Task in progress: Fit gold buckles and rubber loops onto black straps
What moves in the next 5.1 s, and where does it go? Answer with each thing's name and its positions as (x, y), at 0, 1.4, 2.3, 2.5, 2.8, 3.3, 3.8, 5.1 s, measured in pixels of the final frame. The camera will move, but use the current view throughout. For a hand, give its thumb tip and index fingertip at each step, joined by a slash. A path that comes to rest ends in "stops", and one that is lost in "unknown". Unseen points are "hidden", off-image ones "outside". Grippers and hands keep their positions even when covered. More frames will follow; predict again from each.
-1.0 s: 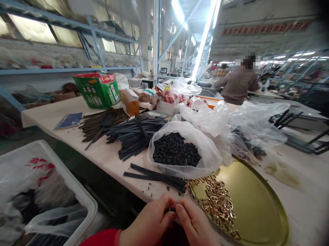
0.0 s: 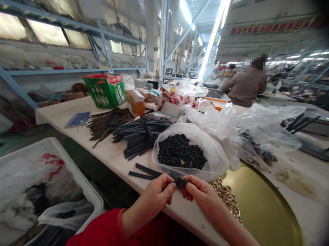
black strap: (176, 182) outside outside outside outside outside outside outside
gold buckle: hidden hidden hidden hidden hidden (182, 244) (180, 236) outside
black rubber loop: (184, 182) (184, 240) (186, 244) outside outside (188, 240) (185, 245) outside
left hand: (175, 184)/(174, 191) (181, 244)/outside outside outside outside outside (182, 242)/(177, 236) outside
right hand: (185, 185)/(181, 190) (190, 235)/(187, 237) (192, 240)/(185, 239) (192, 244)/outside (192, 243)/(183, 245) (192, 239)/(190, 240) (191, 241)/(182, 238) outside

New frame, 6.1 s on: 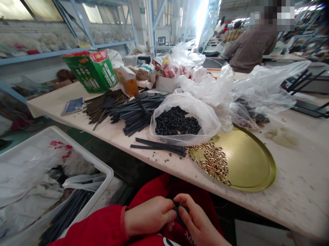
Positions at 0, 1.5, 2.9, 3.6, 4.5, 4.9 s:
black strap: (177, 212) (158, 142) stops
black strap: hidden hidden (153, 152) (155, 156) (174, 170) (175, 164)
black rubber loop: hidden hidden hidden (172, 135) (176, 170) hidden
left hand: (176, 213)/(173, 231) (144, 124)/(142, 123) (160, 144)/(165, 144) (163, 142)/(167, 148) (175, 170)/(178, 167) (172, 168)/(175, 170)
right hand: (179, 207)/(173, 202) (174, 149)/(170, 143) (181, 122)/(180, 122) (172, 132)/(175, 135) (177, 173)/(176, 165) (211, 151)/(210, 153)

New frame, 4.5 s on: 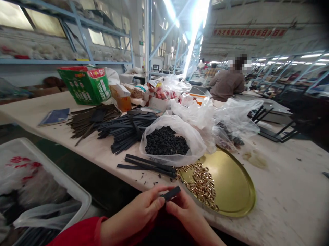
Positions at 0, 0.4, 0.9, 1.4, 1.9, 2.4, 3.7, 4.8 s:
black strap: (166, 197) (166, 190) (170, 189) (170, 183) (166, 189) (162, 185) (166, 200) (159, 162)
gold buckle: hidden hidden (197, 171) (192, 174) (185, 178) (175, 183) (162, 200) hidden
left hand: (167, 197)/(170, 193) (163, 194)/(166, 196) (167, 194)/(171, 195) (174, 186)/(176, 189) (170, 194)/(172, 196) (164, 188)/(164, 197) (165, 205)/(160, 210) (157, 163)/(158, 167)
right hand: (168, 201)/(167, 191) (200, 173)/(200, 176) (200, 172)/(200, 173) (182, 182)/(179, 184) (172, 200)/(166, 186) (176, 186)/(176, 185) (164, 200)/(165, 206) (175, 143)/(174, 142)

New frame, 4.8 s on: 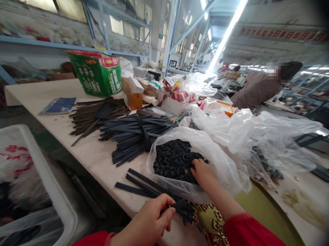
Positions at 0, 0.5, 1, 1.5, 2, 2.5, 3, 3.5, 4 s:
black strap: (176, 205) (172, 205) (176, 236) outside outside outside outside outside outside
black rubber loop: hidden (194, 196) outside outside outside outside outside outside outside
left hand: (174, 209)/(174, 214) (176, 221)/(175, 225) outside outside outside outside outside outside outside
right hand: (196, 167)/(193, 164) (197, 195)/(192, 190) outside outside outside outside outside outside outside

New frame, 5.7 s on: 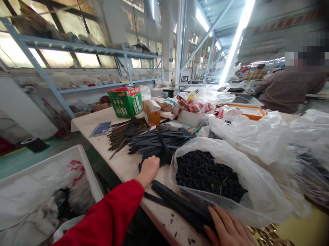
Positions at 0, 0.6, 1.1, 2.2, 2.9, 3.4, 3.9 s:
black strap: hidden (168, 201) outside (189, 231) outside outside outside
black rubber loop: hidden hidden hidden (214, 175) outside outside hidden
left hand: (157, 162)/(157, 163) (164, 209)/(167, 209) outside (199, 225)/(205, 220) outside outside outside
right hand: (206, 227)/(209, 210) outside outside (217, 176)/(212, 171) outside outside (275, 244)/(275, 245)

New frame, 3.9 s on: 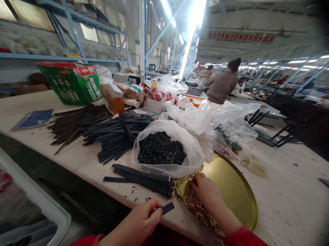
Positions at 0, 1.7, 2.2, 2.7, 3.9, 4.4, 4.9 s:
black strap: (162, 211) hidden hidden (157, 220) (160, 219) (158, 194) (153, 179)
gold buckle: (194, 177) (173, 201) (172, 204) (171, 207) (155, 214) hidden hidden
right hand: (195, 182)/(195, 182) (175, 197)/(175, 197) unknown

